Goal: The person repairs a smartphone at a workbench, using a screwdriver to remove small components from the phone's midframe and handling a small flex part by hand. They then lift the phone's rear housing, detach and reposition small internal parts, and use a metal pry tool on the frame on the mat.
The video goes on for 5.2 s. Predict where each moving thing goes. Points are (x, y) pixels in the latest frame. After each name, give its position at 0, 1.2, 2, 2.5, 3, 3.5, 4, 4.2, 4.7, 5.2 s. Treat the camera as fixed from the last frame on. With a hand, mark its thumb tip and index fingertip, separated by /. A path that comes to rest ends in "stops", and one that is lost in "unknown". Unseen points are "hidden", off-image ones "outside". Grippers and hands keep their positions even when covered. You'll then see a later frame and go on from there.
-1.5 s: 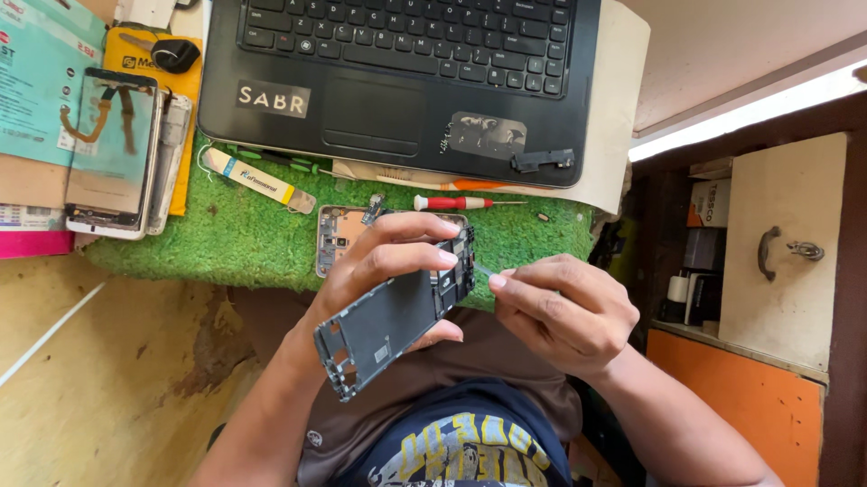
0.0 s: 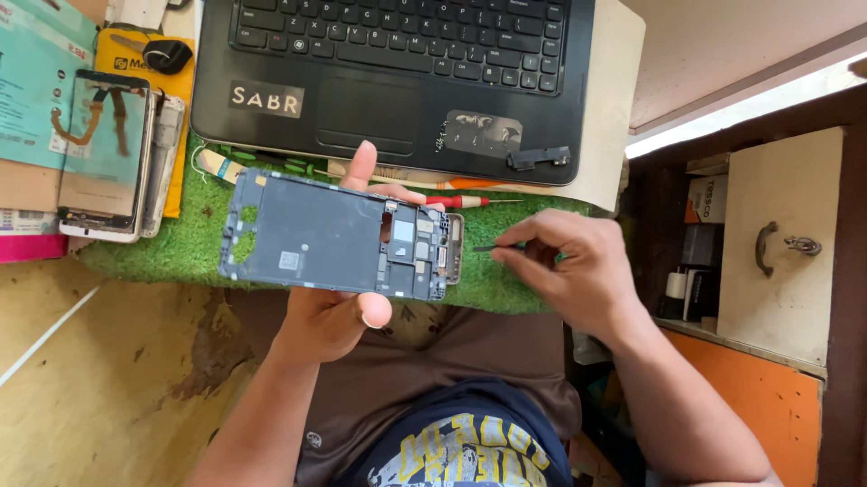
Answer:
black phone midframe: (336, 237) (393, 243) (415, 247) (418, 243) (425, 240) (427, 240) (410, 256) (411, 282) (435, 307) (433, 306)
left hand: (376, 318)/(363, 159) (413, 321)/(435, 188) (424, 324)/(461, 207) (426, 314)/(451, 205) (435, 312)/(469, 217) (428, 297)/(458, 206) (440, 320)/(447, 205) (474, 348)/(442, 226) (496, 355)/(467, 248) (494, 354)/(470, 243)
right hand: (503, 251)/(505, 234) (532, 246)/(544, 250) (504, 304)/(516, 279) (505, 317)/(498, 304) (501, 313)/(497, 308) (491, 309)/(521, 321) (510, 285)/(564, 254) (531, 251)/(526, 239) (522, 263)/(523, 268) (525, 266)/(522, 268)

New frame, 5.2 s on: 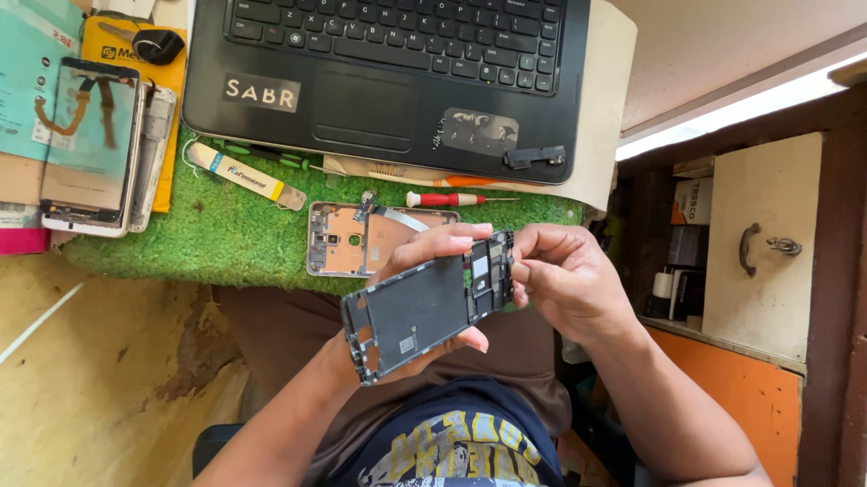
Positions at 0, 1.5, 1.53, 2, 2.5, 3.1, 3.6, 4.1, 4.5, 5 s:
black phone midframe: (428, 304) (476, 323) (477, 327) (406, 301) (459, 321) (452, 329) (453, 330) (452, 335) stops
metal pry tool with blue grip: (496, 244) (496, 244) (496, 244) (496, 244) (491, 258) (485, 274) (483, 275) (478, 279) stops
left hand: (489, 352)/(467, 241) (483, 294)/(484, 271) (483, 293)/(483, 271) (389, 249)/(394, 246) (452, 271)/(451, 265) (460, 279)/(451, 276) (459, 278)/(450, 275) (460, 282)/(448, 277) stops
right hand: (518, 265)/(516, 267) (502, 284)/(505, 272) (502, 285)/(507, 268) (521, 228)/(523, 216) (513, 240)/(516, 232) (494, 283)/(496, 272) stops

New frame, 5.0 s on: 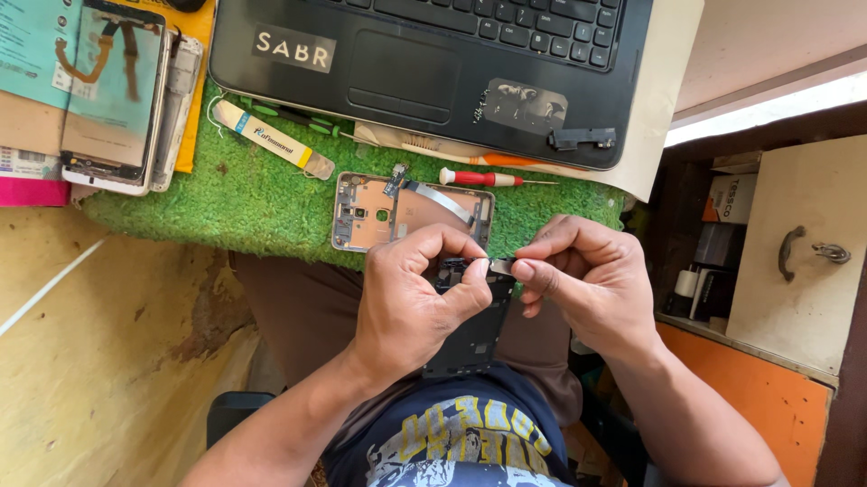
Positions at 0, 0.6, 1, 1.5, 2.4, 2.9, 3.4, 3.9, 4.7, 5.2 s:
black phone midframe: (474, 322) (485, 305) (480, 293) (487, 323) (497, 329) (489, 350) (488, 356) (486, 358) (483, 356) (492, 346)
metal pry tool with blue grip: (507, 266) (551, 263) (552, 267) (555, 265) (554, 279) (532, 284) hidden hidden hidden hidden
left hand: (485, 270)/(475, 262) (495, 280)/(493, 259) (499, 286)/(498, 263) (497, 288)/(497, 265) (494, 285)/(486, 271) (505, 292)/(499, 276) (507, 294)/(505, 277) (505, 300)/(503, 280) (503, 298)/(501, 277) (499, 295)/(496, 276)
right hand: (523, 267)/(529, 260) (532, 267)/(521, 259) (518, 282)/(521, 270) (526, 272)/(521, 272) (547, 282)/(573, 265) (541, 285)/(547, 270) (535, 297)/(543, 282) (534, 299)/(541, 286) (533, 295)/(537, 284) (571, 248)/(566, 247)

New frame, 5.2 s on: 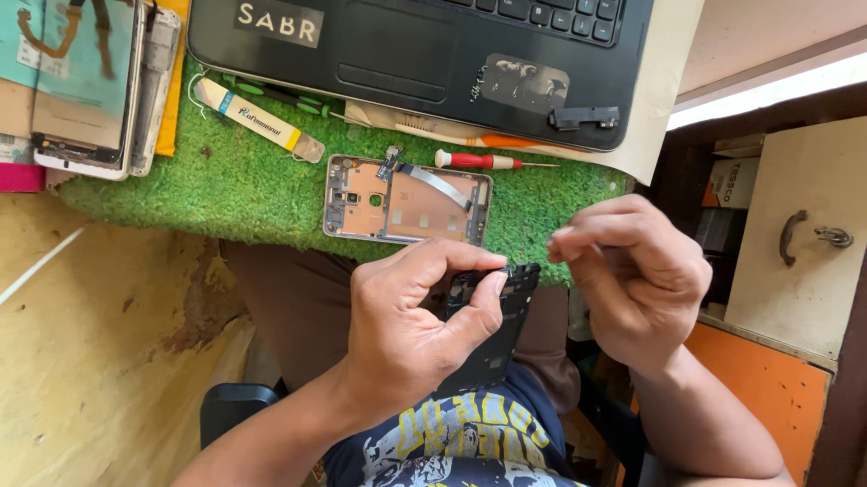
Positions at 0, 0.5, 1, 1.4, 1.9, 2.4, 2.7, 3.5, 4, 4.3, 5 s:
black phone midframe: (490, 334) (518, 287) (534, 305) (532, 308) (531, 309) (534, 305) (538, 305) (583, 212) (518, 143) (495, 142) (497, 141)
metal pry tool with blue grip: hidden hidden hidden hidden hidden hidden hidden (635, 246) (519, 255) (514, 252) (511, 253)
left hand: (497, 282)/(494, 262) (489, 274)/(480, 259) (485, 280)/(495, 263) (486, 282)/(490, 272) (484, 286)/(490, 273) (482, 276)/(495, 266) (489, 280)/(500, 271) (476, 254)/(477, 241) (480, 259)/(468, 249) stops
right hand: (571, 233)/(566, 232) (516, 276)/(545, 265) (526, 289)/(557, 275) unknown

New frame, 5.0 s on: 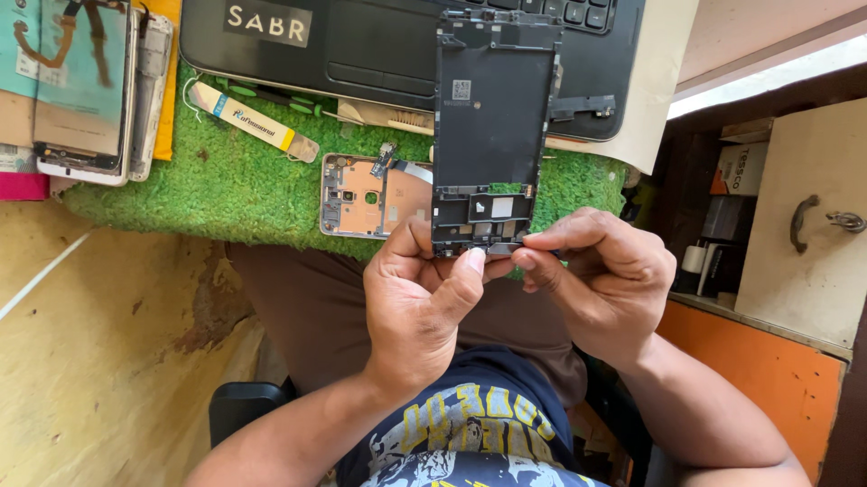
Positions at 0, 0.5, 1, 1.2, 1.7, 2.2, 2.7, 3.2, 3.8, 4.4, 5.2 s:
black phone midframe: (492, 135) (498, 133) (509, 135) (518, 139) (525, 142) (525, 143) (517, 134) (520, 136) (534, 144) (549, 150) (517, 164)
metal pry tool with blue grip: (509, 248) (507, 248) (509, 253) (511, 254) (510, 259) (510, 260) (509, 255) (512, 263) (516, 265) (515, 269) (557, 236)
left hand: (478, 254)/(467, 246) (475, 252)/(465, 248) (481, 258)/(467, 248) (482, 261)/(463, 254) (486, 266)/(467, 258) (485, 267)/(470, 259) (479, 262)/(463, 254) (484, 268)/(464, 257) (488, 277)/(461, 268) (492, 276)/(466, 264) (462, 232)/(451, 219)
right hand: (524, 253)/(535, 240) (517, 257)/(536, 244) (520, 261)/(534, 250) (517, 262)/(538, 251) (520, 263)/(539, 255) (520, 265)/(537, 255) (515, 266)/(537, 254) (518, 272)/(539, 261) (523, 271)/(541, 259) (525, 264)/(540, 256) (563, 241)/(567, 226)

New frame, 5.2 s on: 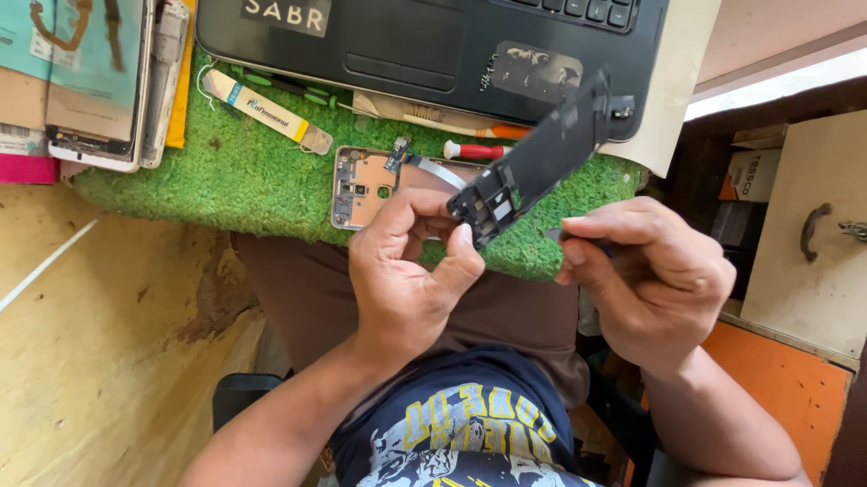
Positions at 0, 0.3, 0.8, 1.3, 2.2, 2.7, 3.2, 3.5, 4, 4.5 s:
black phone midframe: (531, 162) (531, 252) (530, 271) (535, 288) (544, 283) (500, 299) (502, 298) (499, 303) (497, 292) (494, 288)
metal pry tool with blue grip: (569, 237) (523, 243) (538, 257) (519, 261) (558, 226) (569, 247) (570, 250) (567, 258) (553, 275) (553, 279)
left hand: (473, 229)/(463, 217) (483, 236)/(485, 231) (487, 243)/(498, 240) (495, 253)/(507, 248) (496, 254)/(506, 240) (501, 250)/(507, 232) (508, 261)/(513, 243) (509, 269)/(512, 248) (511, 271)/(511, 237) (507, 270)/(507, 240)
right hand: (575, 242)/(580, 226) (530, 240)/(531, 226) (528, 250)/(519, 240) (525, 256)/(530, 251) (573, 227)/(569, 216) (532, 248)/(538, 248) (539, 255)/(543, 249) (529, 262)/(542, 259) (530, 273)/(547, 268) (524, 272)/(545, 270)

